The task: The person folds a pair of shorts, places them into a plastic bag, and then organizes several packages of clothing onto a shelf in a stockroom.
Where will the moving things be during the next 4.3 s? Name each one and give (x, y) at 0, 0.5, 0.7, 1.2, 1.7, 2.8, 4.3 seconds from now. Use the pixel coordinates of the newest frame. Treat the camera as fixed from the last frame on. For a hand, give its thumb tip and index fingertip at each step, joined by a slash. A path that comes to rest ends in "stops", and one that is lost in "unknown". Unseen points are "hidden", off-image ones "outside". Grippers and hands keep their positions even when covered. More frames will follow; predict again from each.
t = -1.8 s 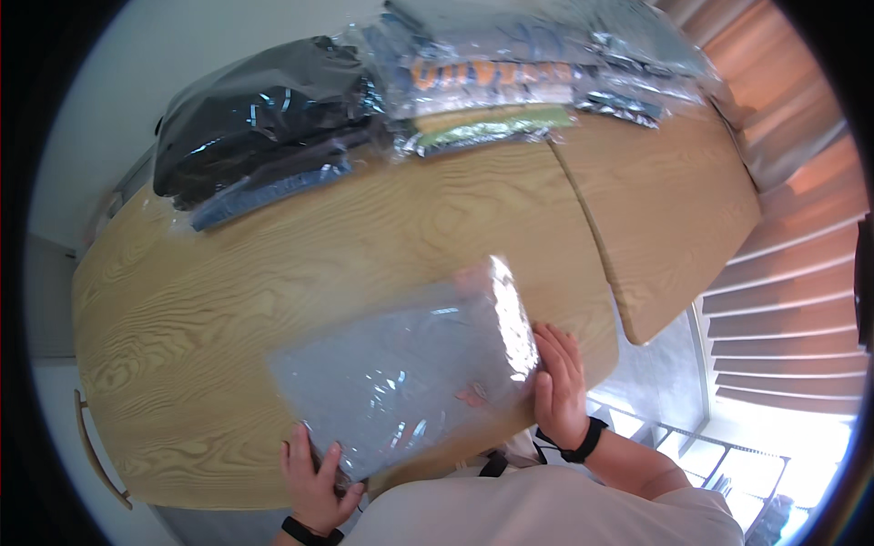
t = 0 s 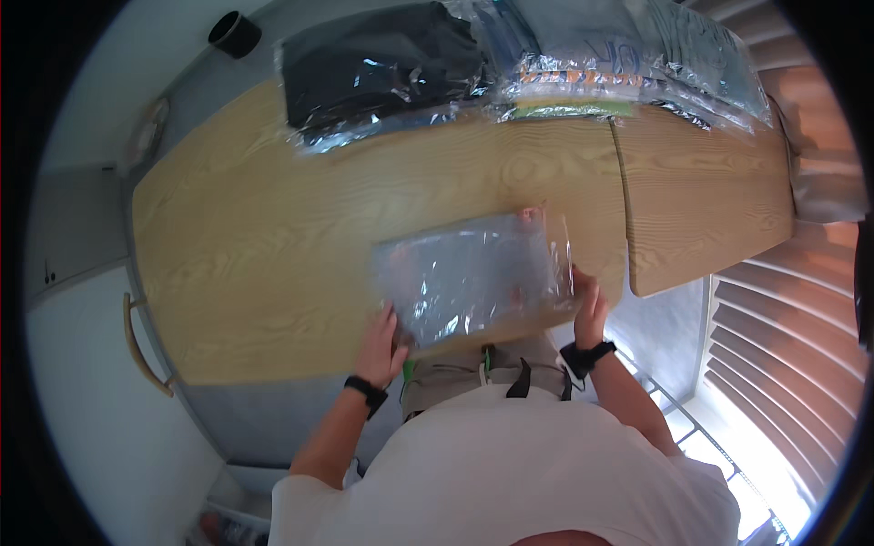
bagged light blue shorts with cartoon patch: (471, 278) (468, 273) (472, 264) (472, 255) (473, 256) (474, 251) (471, 247)
left hand: (402, 344)/(393, 311) (397, 313)/(399, 318) (392, 293)/(396, 304) (396, 293)/(400, 309) (395, 289)/(401, 306) (469, 293)/(469, 244) (464, 280)/(456, 235)
right hand: (593, 281)/(575, 276) (561, 275)/(560, 278) (560, 256)/(560, 271) (570, 244)/(567, 264) (505, 277)/(506, 253) (495, 265)/(483, 234) unknown

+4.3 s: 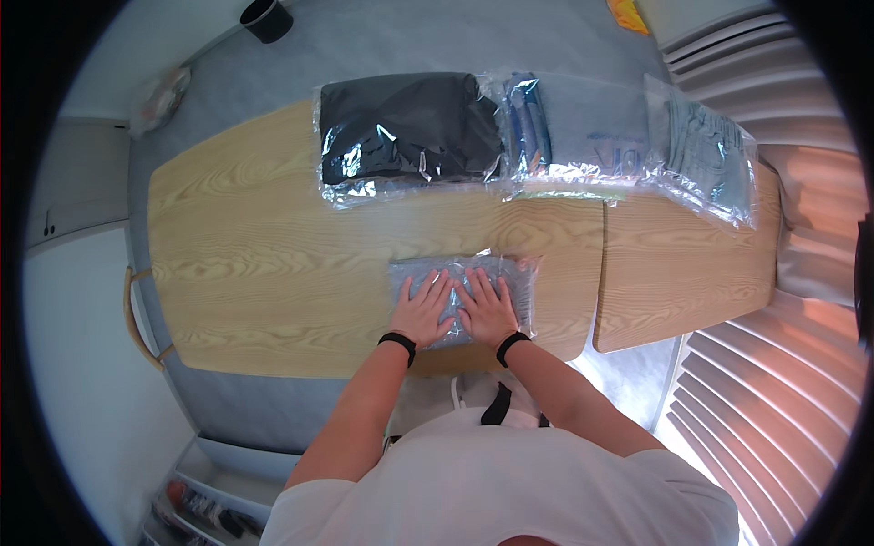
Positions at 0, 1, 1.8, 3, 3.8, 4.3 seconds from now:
bagged light blue shorts with cartoon patch: (460, 293) (461, 292) (448, 292) (449, 300) (442, 302) (409, 134)
left hand: (451, 320)/(449, 281) (414, 352)/(414, 328) (376, 329)/(373, 322) (400, 324)/(384, 326) (380, 342)/(375, 324) (318, 190)/(306, 166)

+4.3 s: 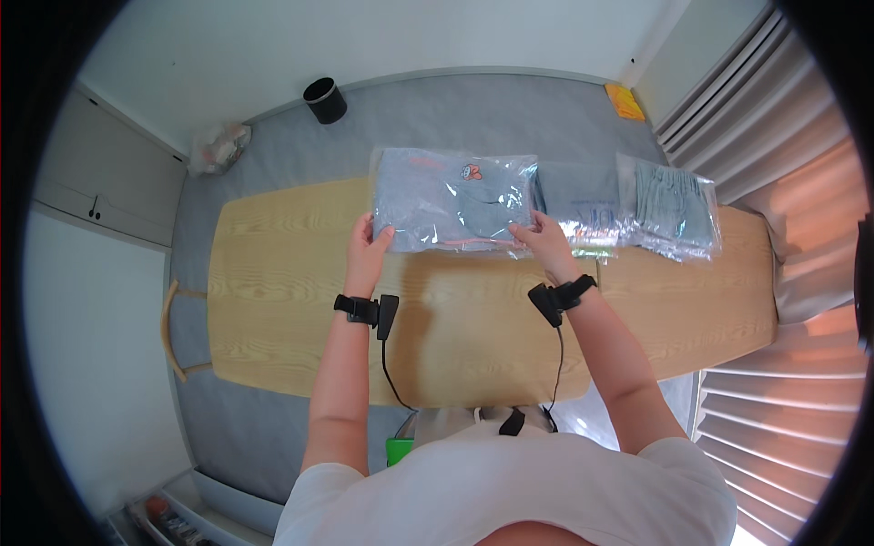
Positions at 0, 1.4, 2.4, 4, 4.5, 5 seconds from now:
bagged light blue shorts with cartoon patch: (453, 201) (450, 195) (450, 195) (361, 314) (362, 315) (365, 321)
stack of bagged black and dark gray garments: (458, 244) (458, 244) (458, 244) (325, 265) (334, 267) (334, 279)
bagged blue denim shorts: (444, 248) (444, 248) (444, 248) (354, 260) (356, 264) (408, 309)
left hand: (392, 227)/(384, 211) (380, 242)/(384, 242) (414, 247)/(415, 240) (313, 329)/(313, 317) (321, 326)/(326, 320) (328, 339)/(334, 327)
right hand: (511, 230)/(519, 214) (578, 374)/(579, 367) (564, 383)/(565, 375) (413, 306)/(420, 291) (415, 306)/(416, 298) (420, 304)/(410, 301)

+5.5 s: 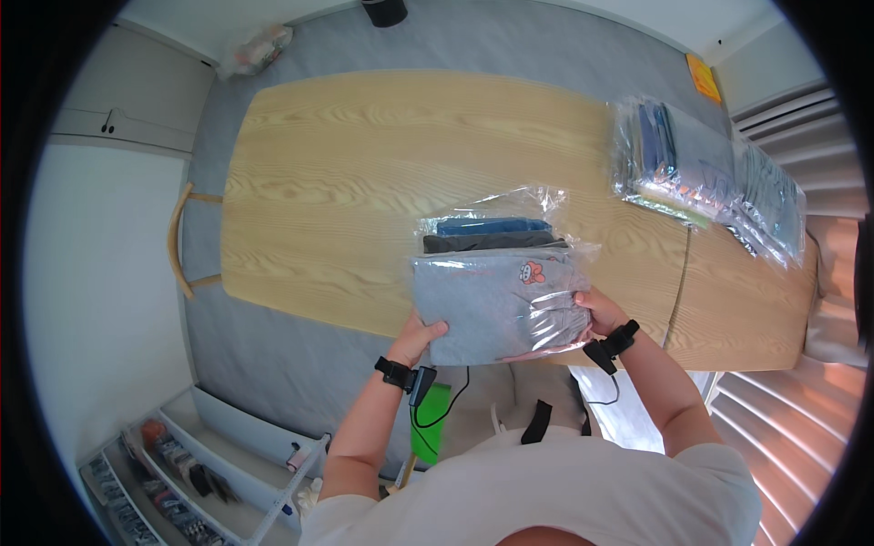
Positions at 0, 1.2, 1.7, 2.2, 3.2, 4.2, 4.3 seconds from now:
bagged light blue shorts with cartoon patch: (500, 306) (532, 337) (641, 304) (652, 303) stops
stack of bagged black and dark gray garments: (492, 243) (526, 271) (599, 250) (602, 283) stops
bagged blue denim shorts: (492, 227) (492, 227) (492, 227) (492, 227) (453, 230) (457, 257) (455, 260)
left hand: (445, 324)/(442, 293) (486, 352)/(476, 323) (619, 312)/(599, 278) (452, 276)/(419, 249) (405, 275)/(386, 230) (401, 316)/(408, 322) (394, 304)/(402, 319)
right hand: (577, 296)/(549, 278) (609, 335)/(593, 308) (690, 315)/(676, 313) (662, 329)/(671, 293) (520, 263)/(521, 227) (531, 306)/(525, 307) (529, 295)/(524, 306)

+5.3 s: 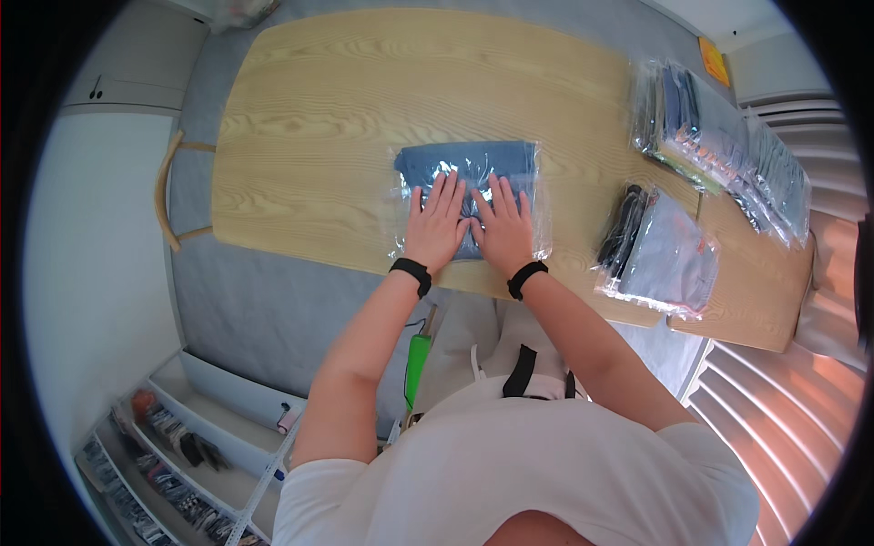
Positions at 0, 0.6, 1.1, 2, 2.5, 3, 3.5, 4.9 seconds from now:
stack of bagged black and dark gray garments: (621, 232) (621, 232) (621, 232) (621, 232) (621, 232) (621, 232) (621, 232) (601, 220)
bagged blue denim shorts: (468, 195) (466, 198) (465, 193) (471, 189) (461, 217) (460, 205) (484, 219) (516, 233)
left hand: (465, 221)/(462, 183) (464, 227)/(462, 186) (462, 221)/(459, 181) (433, 243)/(440, 219) (407, 237)/(413, 222) (386, 251)/(382, 193) (405, 200)/(408, 210) (625, 235)/(581, 188)

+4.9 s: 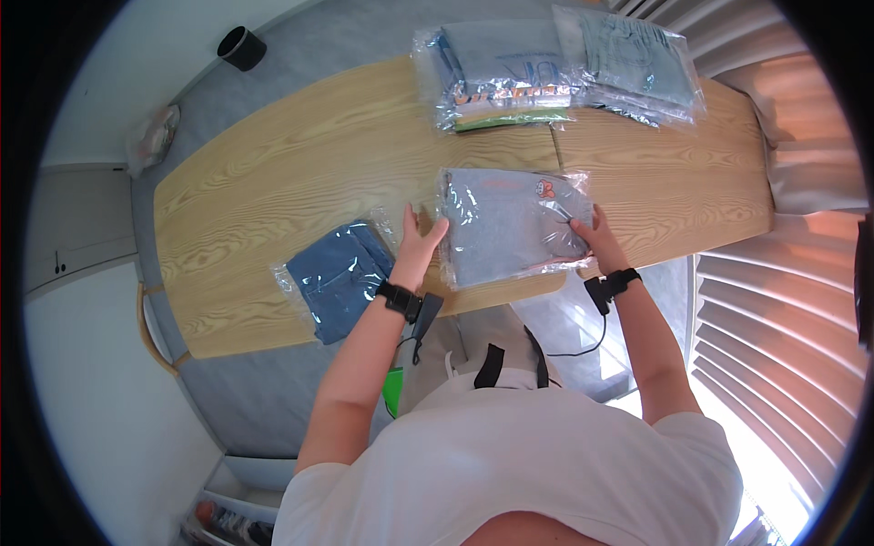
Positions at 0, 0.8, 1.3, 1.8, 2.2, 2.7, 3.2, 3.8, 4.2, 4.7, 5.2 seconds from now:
bagged light blue shorts with cartoon patch: (513, 225) (510, 236) (376, 296) (348, 292) (341, 297) (337, 295) (337, 309) (343, 324) (329, 321) (224, 427) (182, 460)
stack of bagged black and dark gray garments: (442, 218) (437, 220) (340, 243) (328, 243) (323, 247) (318, 250) (316, 263) (325, 269) (317, 260) (188, 378) (155, 431)
bagged blue denim shorts: (341, 278) (341, 278) (341, 278) hidden hidden hidden (310, 250) (321, 256) hidden hidden hidden
left hand: (451, 226)/(407, 203) (462, 235)/(461, 233) (325, 324)/(325, 310) (305, 309)/(318, 302) (293, 315)/(289, 302) (326, 343)/(298, 347) (325, 330)/(310, 360) (338, 338)/(309, 356) (330, 335)/(295, 357) (227, 445)/(221, 466) (185, 471)/(196, 491)
right hand: (573, 220)/(584, 206) (570, 223)/(554, 224) (436, 261)/(426, 251) (390, 271)/(396, 251) (403, 260)/(409, 237) (404, 184)/(400, 204) (376, 214)/(362, 242) (357, 261)/(352, 279) (346, 283)/(345, 300) (228, 373)/(237, 384) (177, 420)/(186, 427)

